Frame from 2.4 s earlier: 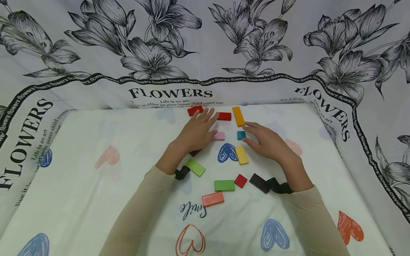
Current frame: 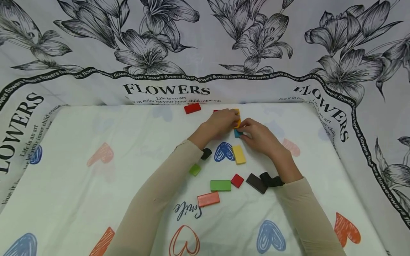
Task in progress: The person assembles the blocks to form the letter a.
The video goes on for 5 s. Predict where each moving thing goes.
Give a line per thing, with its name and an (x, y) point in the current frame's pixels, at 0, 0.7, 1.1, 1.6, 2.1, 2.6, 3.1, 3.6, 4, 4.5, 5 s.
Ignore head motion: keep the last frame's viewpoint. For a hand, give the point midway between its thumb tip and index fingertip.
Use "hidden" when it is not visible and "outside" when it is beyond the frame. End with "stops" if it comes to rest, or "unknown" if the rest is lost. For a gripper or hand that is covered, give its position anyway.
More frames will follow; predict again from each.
red rectangular block: (215, 111) (215, 111) (215, 111) (215, 111) (215, 111) (215, 111) (222, 116) (224, 115) stops
left hand: (234, 126) (234, 127) (222, 118) unknown

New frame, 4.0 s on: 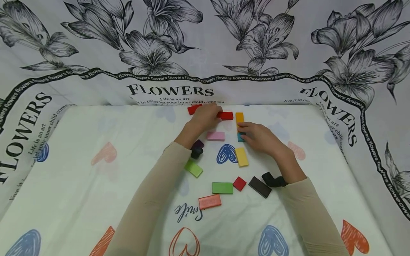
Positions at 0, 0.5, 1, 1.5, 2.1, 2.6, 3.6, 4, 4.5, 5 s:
red rectangular block: (193, 109) (193, 109) (193, 109) (193, 109) (193, 109) (195, 109) (196, 109) (197, 110) (200, 113) (209, 112)
left hand: (218, 117) (221, 116) (221, 116) (221, 116) (194, 111) (189, 110) (189, 110) (187, 111) (191, 115) (199, 113)

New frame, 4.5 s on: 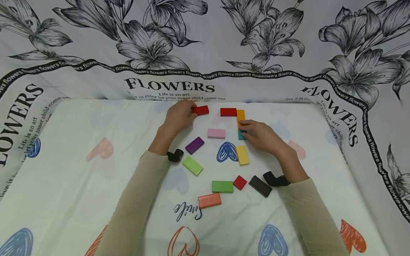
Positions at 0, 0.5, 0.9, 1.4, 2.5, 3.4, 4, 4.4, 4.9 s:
red rectangular block: (201, 110) (210, 109) (211, 111) stops
left hand: (191, 111) (200, 110) (201, 111) (203, 114) (203, 115) (203, 115) (205, 112) (208, 121) (227, 143)

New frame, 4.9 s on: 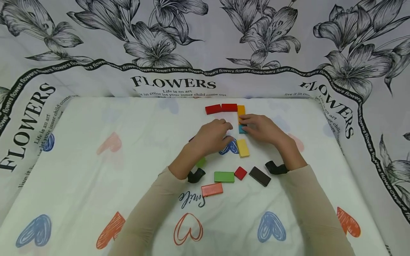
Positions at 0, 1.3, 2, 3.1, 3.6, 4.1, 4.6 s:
left hand: (228, 137) (237, 154) (238, 148) (239, 144) stops

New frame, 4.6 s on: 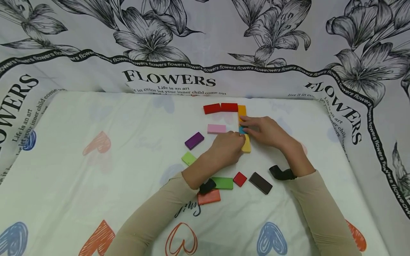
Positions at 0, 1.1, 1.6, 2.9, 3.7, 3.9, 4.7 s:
pink rectangular block: (217, 129) (217, 129) (217, 129) (218, 130) (219, 129) (224, 131) (231, 130)
left hand: (240, 148) (231, 135) (216, 125) (206, 130) (209, 131) (213, 132) (220, 131)

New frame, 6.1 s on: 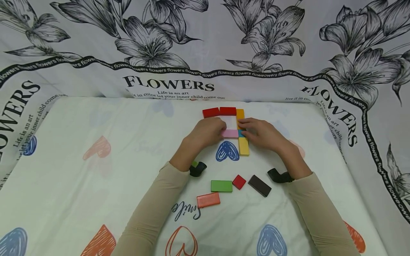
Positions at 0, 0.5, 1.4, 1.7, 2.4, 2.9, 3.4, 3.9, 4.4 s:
purple rectangular block: (195, 146) (195, 146) (195, 146) (195, 146) (196, 144) (195, 144) (196, 143) (199, 141) (207, 139)
left hand: (221, 135) (218, 131) (192, 136) (189, 141) (185, 150) (185, 149) (186, 148) (188, 147) (196, 145)

